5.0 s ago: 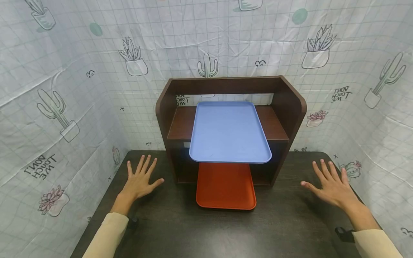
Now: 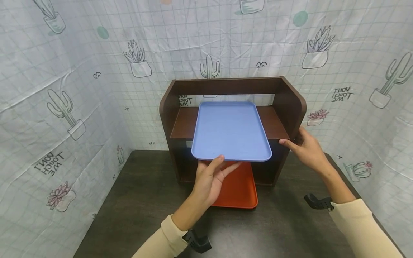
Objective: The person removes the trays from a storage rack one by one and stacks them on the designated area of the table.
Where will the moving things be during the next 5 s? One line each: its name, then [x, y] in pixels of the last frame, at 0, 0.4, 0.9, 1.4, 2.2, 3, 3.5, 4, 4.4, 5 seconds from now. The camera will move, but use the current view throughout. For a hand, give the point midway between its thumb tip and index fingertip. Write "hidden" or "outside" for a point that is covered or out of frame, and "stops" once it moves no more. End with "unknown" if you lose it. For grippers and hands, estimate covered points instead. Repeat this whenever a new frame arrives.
blue plastic tray: [230, 129] [229, 129] [226, 132] [221, 134] [223, 141] [226, 157] [225, 172] [229, 191] [229, 205] [230, 219]
left hand: [226, 149] [223, 149] [213, 151] [201, 151] [186, 150] [180, 153] [177, 163] [183, 177] [187, 188] [191, 200]

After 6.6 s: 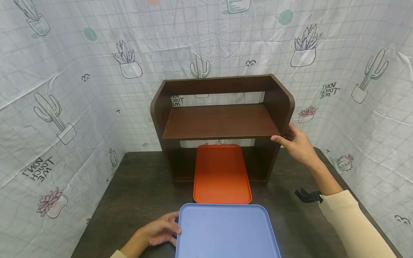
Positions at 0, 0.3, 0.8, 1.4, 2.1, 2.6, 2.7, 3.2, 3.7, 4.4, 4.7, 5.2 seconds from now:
orange plastic tray: [221, 173] [221, 173] [221, 173] [221, 173] [221, 173] [221, 173] [221, 173] [221, 173] [220, 174] [219, 170] [218, 168] [218, 165]
left hand: [193, 222] [194, 225] [190, 223] [190, 221] [188, 206] [190, 188] [192, 186] [198, 184] [202, 185] [203, 181] [202, 177] [203, 175]

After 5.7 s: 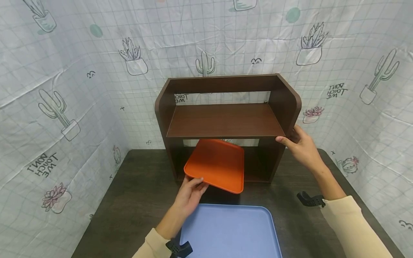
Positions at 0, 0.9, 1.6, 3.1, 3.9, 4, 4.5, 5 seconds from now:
orange plastic tray: [217, 164] [213, 165] [221, 168] [226, 196] [227, 212] [227, 215] [227, 228] [229, 232]
left hand: [206, 172] [200, 171] [194, 172] [188, 182] [190, 194] [189, 197] [192, 207] [194, 215]

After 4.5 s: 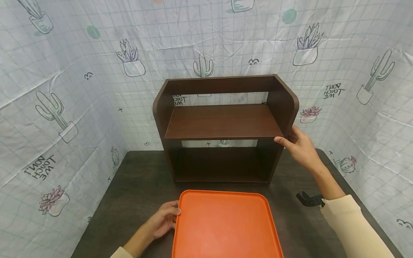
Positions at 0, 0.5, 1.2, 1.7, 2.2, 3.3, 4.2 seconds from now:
orange plastic tray: [226, 228] [228, 232] [228, 236] stops
left hand: [191, 208] [193, 216] [194, 220] [192, 220] [192, 221] [176, 187] [162, 167]
right hand: [284, 130] [284, 130] [284, 130] [284, 130] [284, 130] [291, 135] [307, 154]

